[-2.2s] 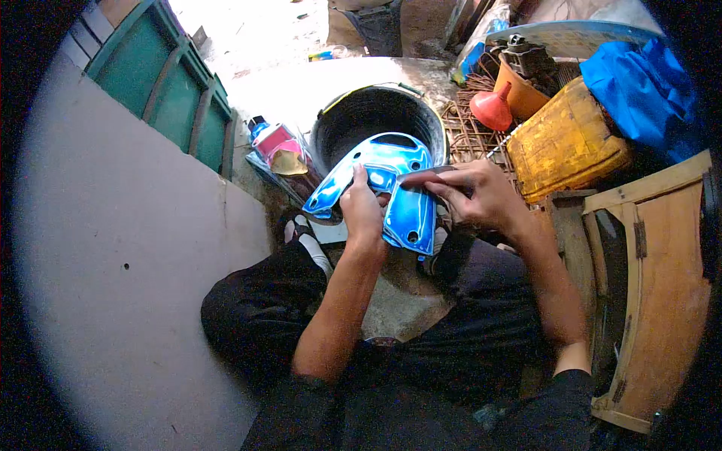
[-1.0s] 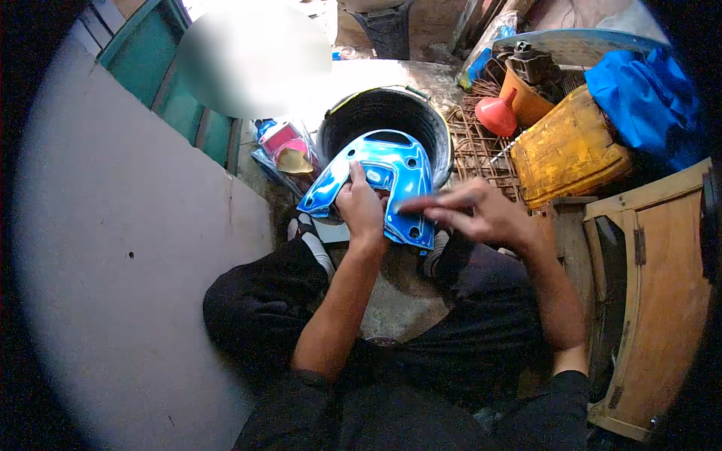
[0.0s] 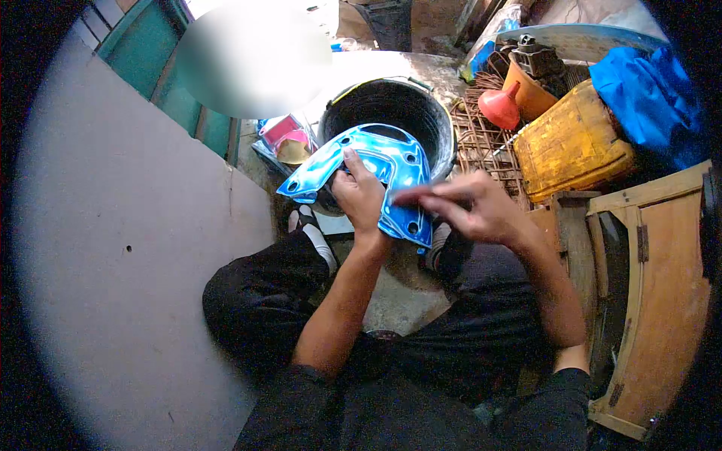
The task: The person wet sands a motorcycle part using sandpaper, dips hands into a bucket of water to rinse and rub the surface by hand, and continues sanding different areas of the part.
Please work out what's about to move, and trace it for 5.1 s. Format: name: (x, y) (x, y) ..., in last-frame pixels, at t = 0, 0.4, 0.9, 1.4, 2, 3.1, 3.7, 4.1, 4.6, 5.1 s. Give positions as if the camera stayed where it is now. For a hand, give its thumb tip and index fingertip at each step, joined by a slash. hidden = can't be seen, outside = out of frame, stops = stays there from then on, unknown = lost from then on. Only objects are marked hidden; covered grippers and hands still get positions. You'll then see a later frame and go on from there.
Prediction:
blue U-shaped motorcycle cover: (378, 151) (380, 149) (382, 149) (382, 146) (389, 145) (392, 148) (390, 151) (388, 146) (383, 150) (378, 148)
folded reddish-brown sandpaper: (414, 195) (409, 213) (407, 217) (425, 171) (418, 189) (428, 175) (430, 173) (436, 162) (427, 188) (404, 212)
left hand: (347, 146)/(372, 167) (346, 144)/(371, 167) (351, 144)/(373, 170) (349, 144)/(378, 163) (351, 141)/(384, 153) (355, 139)/(384, 152) (356, 142)/(384, 153) (350, 143)/(376, 151) (349, 145)/(374, 153) (340, 148)/(367, 156)
right hand: (428, 208)/(408, 197) (426, 222)/(403, 212) (425, 233)/(406, 224) (434, 190)/(419, 178) (436, 205)/(421, 196) (441, 191)/(425, 181) (445, 191)/(427, 178) (446, 186)/(428, 176) (440, 199)/(428, 190) (422, 234)/(406, 223)

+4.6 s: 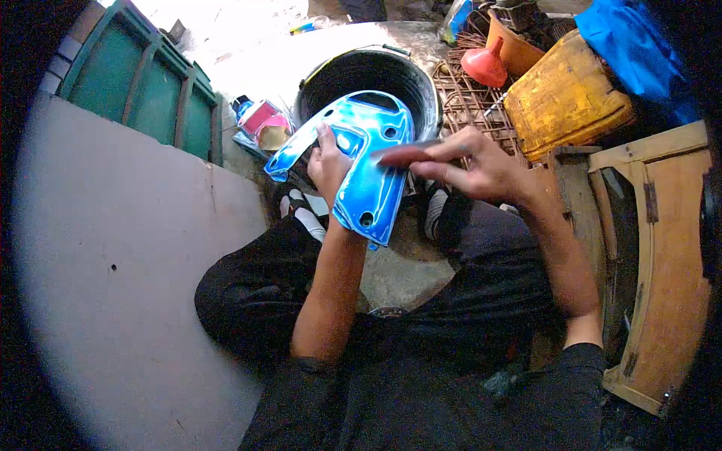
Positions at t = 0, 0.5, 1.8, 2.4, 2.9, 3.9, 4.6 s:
folded reddish-brown sandpaper: (404, 156) (379, 185) (381, 181) (406, 129) (387, 161) (399, 145) (399, 136)
left hand: (319, 122)/(347, 126) (309, 126)/(341, 130) (318, 134)/(345, 136) (322, 132)/(353, 140) (317, 128)/(348, 132) stops
right hand: (420, 166)/(406, 157) (402, 208)/(383, 196) (398, 200)/(369, 186) (415, 144)/(394, 133) (408, 176)/(387, 169) (414, 159)/(388, 146) (411, 149)/(389, 138)

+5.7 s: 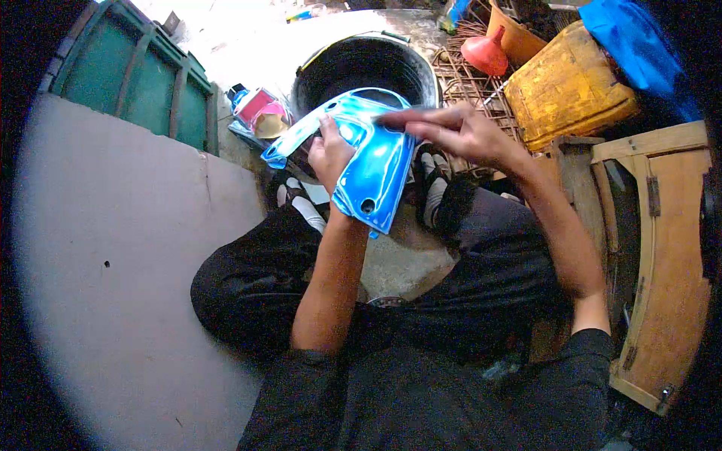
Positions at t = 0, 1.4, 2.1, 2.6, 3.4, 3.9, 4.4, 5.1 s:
blue U-shaped motorcycle cover: (359, 115) (346, 114) (341, 113) (334, 111) (335, 112) (330, 111) (335, 107) (381, 111)
folded reddish-brown sandpaper: (400, 118) (383, 163) (375, 195) (395, 125) (382, 166) (388, 142) (385, 141) (395, 125)
left hand: (320, 112)/(350, 121) (309, 117)/(334, 120) (303, 115)/(329, 121) (298, 115)/(329, 121) (295, 118)/(326, 126) (292, 122)/(324, 124) (297, 116)/(336, 121) (344, 97)/(368, 108)
right hand: (414, 134)/(391, 122) (406, 174)/(380, 165) (404, 207)/(376, 202) (408, 139)/(383, 129) (405, 182)/(376, 176) (404, 164)/(380, 155) (406, 158)/(387, 147) (414, 145)/(394, 131)

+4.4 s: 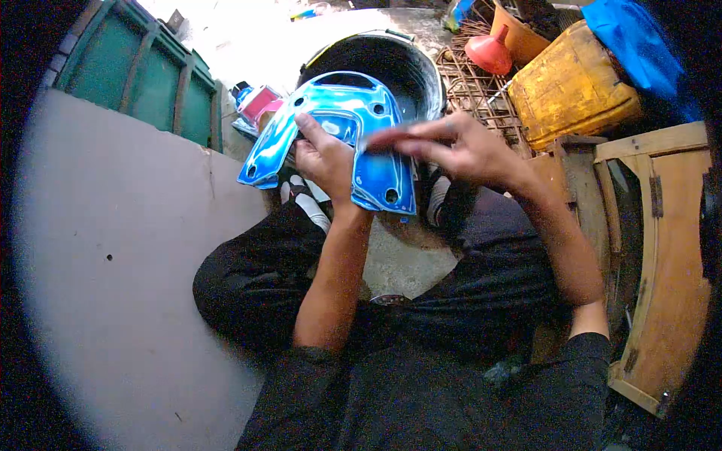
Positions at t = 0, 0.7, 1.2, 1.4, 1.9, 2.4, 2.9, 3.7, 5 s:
blue U-shaped motorcycle cover: (337, 104) (383, 108) (409, 144) (402, 146) (400, 141) (406, 96) (387, 108) (384, 124) (389, 135)
folded reddish-brown sandpaper: (387, 138) (396, 121) (421, 111) (407, 120) (412, 101) (450, 68) (421, 82) (409, 81) (393, 97)
left hand: (299, 112)/(338, 118) (346, 94)/(370, 105) (377, 101)/(391, 129) (370, 104)/(385, 127) (363, 98)/(389, 109) (297, 101)/(368, 73) (327, 91)/(346, 80) (321, 97)/(350, 88) (339, 97)/(363, 93)
right hand: (407, 154)/(389, 143) (416, 142)/(396, 128) (433, 128)/(420, 117) (425, 138)/(413, 131) (414, 123)/(396, 108) (442, 78)/(433, 53) (422, 99)/(406, 74) (423, 100)/(404, 80) (402, 114)/(381, 88)

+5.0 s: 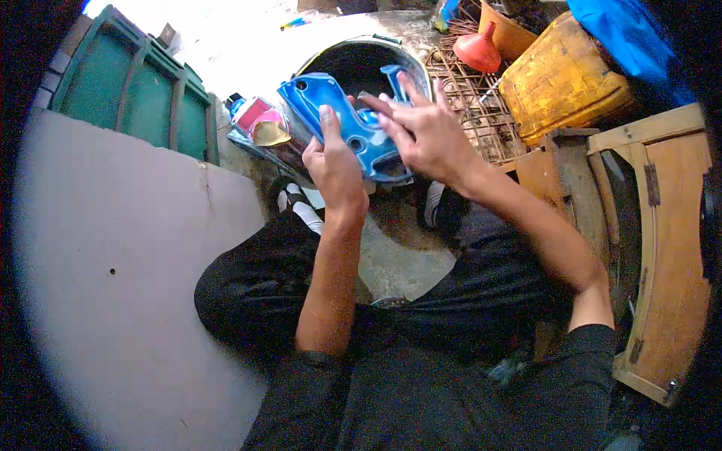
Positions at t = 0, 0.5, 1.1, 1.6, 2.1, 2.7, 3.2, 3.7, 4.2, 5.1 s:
blue U-shaped motorcycle cover: (375, 141) (374, 144) (356, 148) (366, 145) (353, 148) (359, 138) (360, 150) (344, 147) (352, 148) (358, 147)
folded reddish-brown sandpaper: (377, 104) (367, 101) (358, 120) (360, 108) (351, 124) (363, 96) (360, 120) (341, 120) stops
left hand: (323, 107)/(347, 101) (325, 111)/(351, 109) (301, 121)/(324, 109) (307, 121)/(331, 113) (299, 122)/(324, 112) (299, 117)/(331, 111) (317, 116)/(338, 113) (295, 117)/(321, 110) (300, 121)/(326, 112) (315, 114)/(348, 133)
right hand: (386, 120)/(364, 95) (379, 119)/(358, 97) (368, 142)/(345, 114) (371, 126)/(351, 102) (366, 141)/(340, 116) (374, 117)/(351, 97) (367, 147)/(356, 126) (347, 164)/(345, 118) (349, 181)/(353, 113) unknown

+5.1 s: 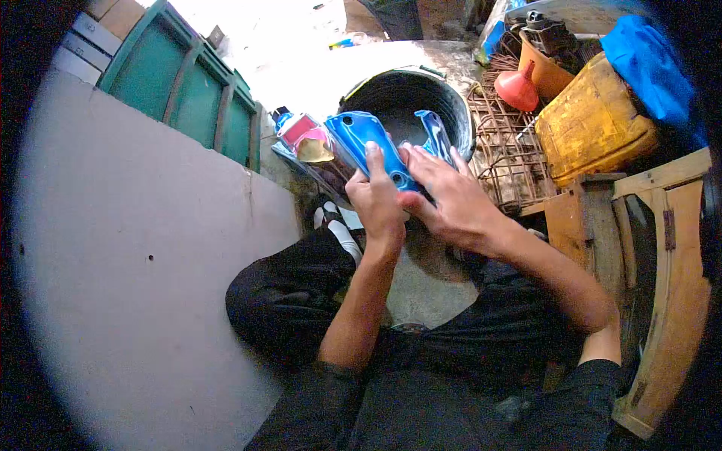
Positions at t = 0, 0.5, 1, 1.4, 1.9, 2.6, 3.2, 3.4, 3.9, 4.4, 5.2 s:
blue U-shaped motorcycle cover: (405, 178) (394, 178) (391, 165) (385, 172) (390, 168) (397, 172) (403, 179) (412, 186) (421, 192) (398, 174) (376, 164)
folded reddish-brown sandpaper: (396, 155) (396, 158) (400, 149) (391, 156) (397, 153) (405, 161) (408, 162) (409, 162) (414, 164) (405, 153) (384, 162)
left hand: (368, 143)/(396, 164) (367, 146)/(385, 147) (365, 150)/(392, 158) (355, 151)/(385, 162) (362, 151)/(392, 173) (374, 160)/(400, 180) (371, 155)/(396, 173) (387, 157)/(407, 177) (396, 159)/(417, 174) (368, 159)/(396, 174) (349, 155)/(382, 168)

